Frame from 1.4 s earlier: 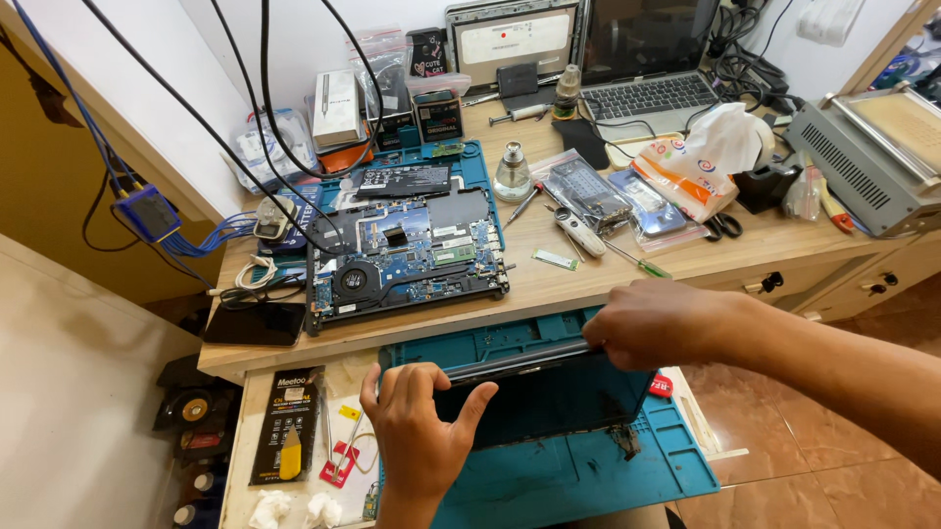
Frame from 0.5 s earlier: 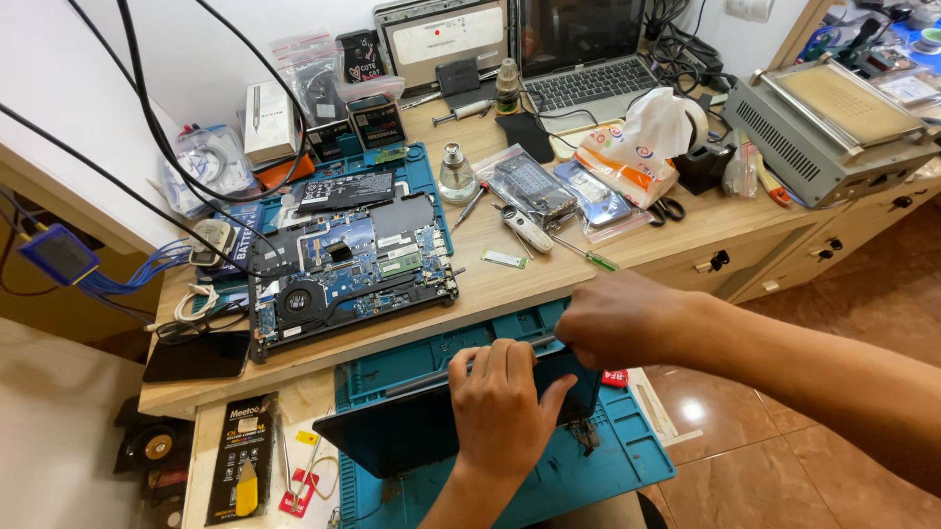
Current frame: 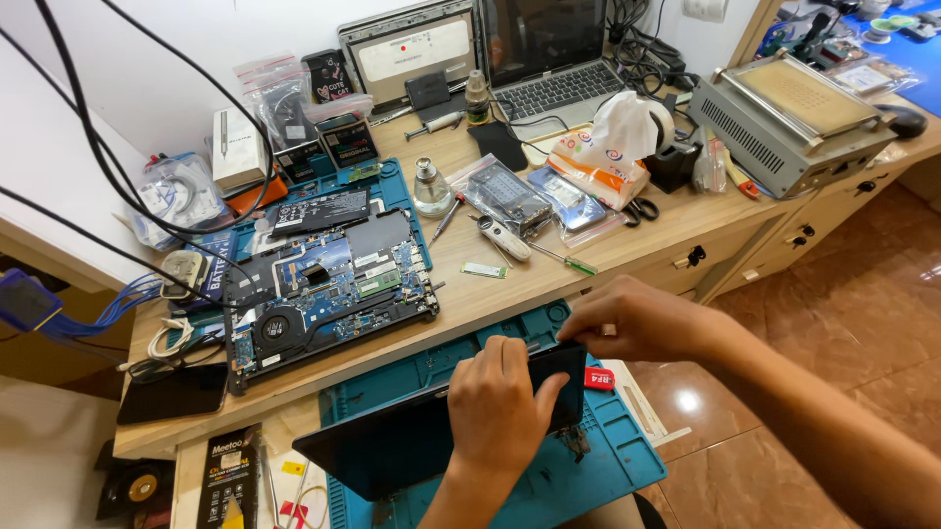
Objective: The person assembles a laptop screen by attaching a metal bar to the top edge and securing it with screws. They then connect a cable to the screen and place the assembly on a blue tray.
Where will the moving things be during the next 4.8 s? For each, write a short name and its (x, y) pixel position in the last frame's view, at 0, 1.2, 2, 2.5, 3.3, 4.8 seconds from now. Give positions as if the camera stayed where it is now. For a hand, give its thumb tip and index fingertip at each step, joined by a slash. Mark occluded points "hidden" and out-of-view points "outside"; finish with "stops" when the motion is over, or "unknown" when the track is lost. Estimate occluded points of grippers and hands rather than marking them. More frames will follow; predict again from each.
black laptop screen assembly: (448, 425) (450, 430) (445, 437) (447, 435) (442, 440) (427, 451)
left hand: (567, 381)/(523, 365) (553, 365)/(537, 361) (553, 371)/(538, 369) (548, 367)/(533, 367) (549, 371)/(529, 376) (524, 366)/(525, 387)
right hand: (577, 337)/(564, 346) (581, 372)/(577, 373) (589, 414)/(586, 417) (593, 418)/(577, 410) (576, 401)/(585, 380) (555, 381)/(547, 367)

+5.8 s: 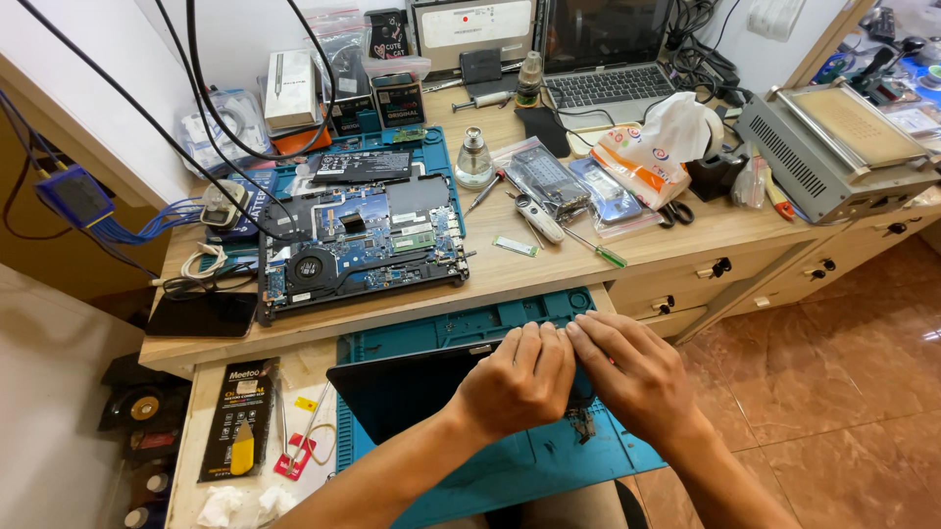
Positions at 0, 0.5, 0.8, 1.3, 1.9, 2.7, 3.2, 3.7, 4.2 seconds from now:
left hand: (565, 343)/(565, 333) (558, 346)/(559, 334) (543, 344)/(543, 333) (528, 346)/(529, 337) (508, 345)/(501, 334) (493, 353)/(480, 332) (491, 354)/(483, 341) (486, 355)/(482, 344) (462, 363)/(456, 353)
right hand: (585, 342)/(572, 327) (581, 349)/(571, 336) (581, 351)/(572, 337) (571, 359)/(558, 342) (571, 359)/(560, 346) (524, 362)/(522, 344) (520, 355)/(509, 342) (515, 365)/(511, 348) (518, 368)/(510, 358)

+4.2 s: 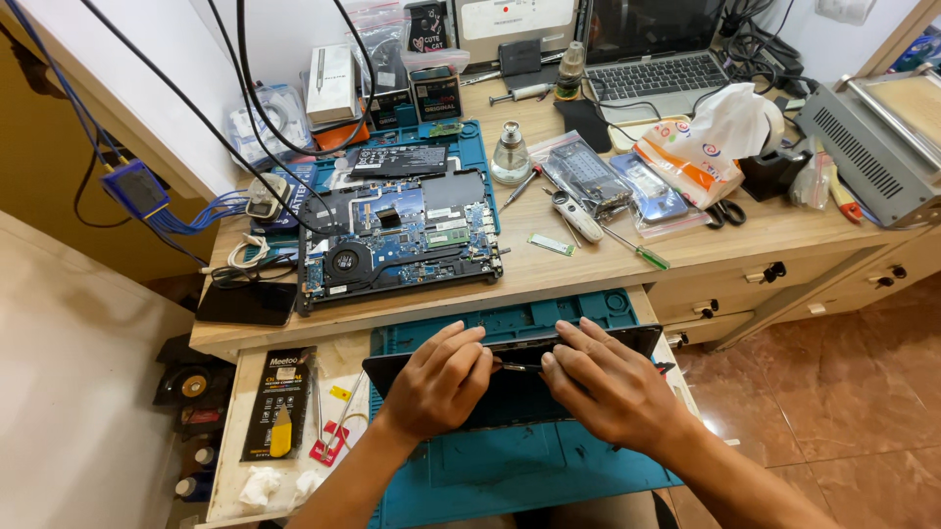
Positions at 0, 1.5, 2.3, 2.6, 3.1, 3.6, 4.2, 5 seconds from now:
black laptop screen assembly: (513, 384) (517, 387) (515, 385) (517, 389) (521, 386) (521, 387) (508, 382) (512, 354)
left hand: (496, 364)/(490, 355) (375, 377)/(371, 377) (386, 395)/(385, 392) (397, 413)/(395, 411) (402, 432)/(396, 434) (408, 435)/(402, 436) (411, 408)/(403, 396) (400, 350)/(409, 354)
right hand: (553, 374)/(546, 363) (548, 382)/(545, 370) (546, 384)/(545, 368) (546, 385)/(546, 372) (544, 384)/(548, 371) (543, 383)/(547, 371) (538, 356)/(539, 353) (496, 359)/(493, 344)

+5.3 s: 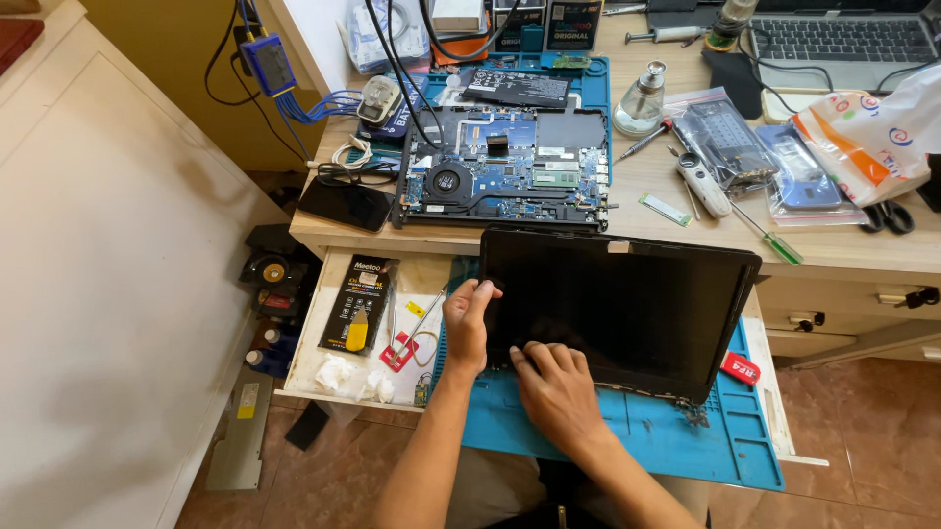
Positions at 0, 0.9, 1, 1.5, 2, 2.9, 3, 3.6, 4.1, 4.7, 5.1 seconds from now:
black laptop screen assembly: (610, 316) (610, 315) (612, 316) (609, 314) (609, 313) (628, 295) (614, 349) (586, 385) stops
left hand: (487, 282)/(498, 299) (487, 287)/(499, 301) (486, 287)/(500, 300) (482, 287)/(498, 299) (486, 285)/(501, 295) (476, 260)/(505, 264) (473, 299)/(502, 305) (477, 343)/(493, 352) (485, 354)/(483, 352) (472, 429)/(490, 429) (482, 461)/(488, 431)
right hand: (521, 373)/(515, 347) (500, 368)/(504, 352) (498, 370)/(511, 354) (502, 371)/(523, 354) (507, 370)/(521, 348) (746, 341)/(779, 289) (735, 380)/(758, 340) (694, 399)/(709, 373) (691, 404)/(704, 376) (567, 486)/(563, 428) (557, 473)/(555, 428)

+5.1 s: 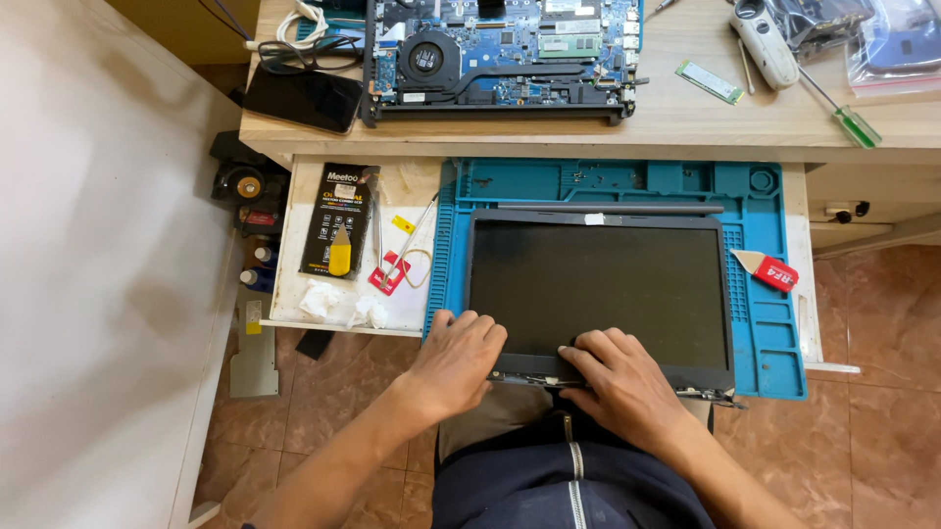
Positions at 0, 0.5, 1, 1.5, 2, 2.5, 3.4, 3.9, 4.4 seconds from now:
left hand: (485, 383)/(490, 354) (485, 383)/(491, 356) (475, 371)/(490, 354) (511, 398)/(493, 361) (489, 387)/(500, 362) (500, 391)/(517, 366) (502, 387)/(522, 370) (532, 400)/(522, 366) (515, 375)/(521, 357)
right hand: (565, 393)/(563, 349) (571, 408)/(573, 343) (520, 386)/(520, 358) (516, 388)/(525, 352) (613, 411)/(638, 344) (595, 397)/(620, 371) (596, 395)/(619, 383) (594, 391)/(612, 376) (590, 392)/(604, 369)

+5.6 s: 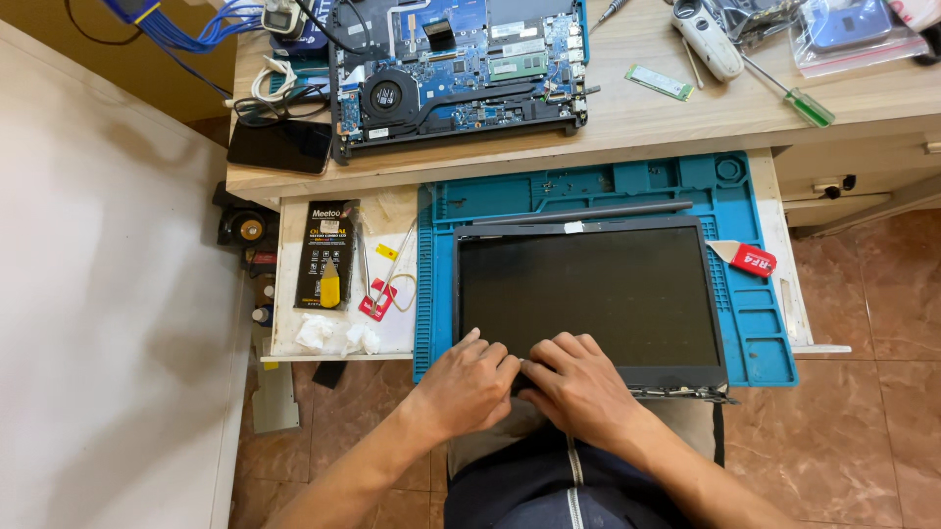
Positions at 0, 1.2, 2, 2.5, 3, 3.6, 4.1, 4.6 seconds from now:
left hand: (503, 392)/(500, 379) (503, 391)/(503, 379) (520, 388)/(509, 380) (533, 384)/(508, 382) (534, 382)/(506, 383) (528, 390)/(511, 379) (530, 394)/(519, 374) (527, 394)/(550, 325)
right hand: (523, 390)/(533, 373) (516, 385)/(538, 380) (540, 398)/(570, 388) (544, 394)/(557, 371) (540, 391)/(544, 361) (545, 387)/(543, 368) (540, 387)/(548, 371) (539, 387)/(556, 375)

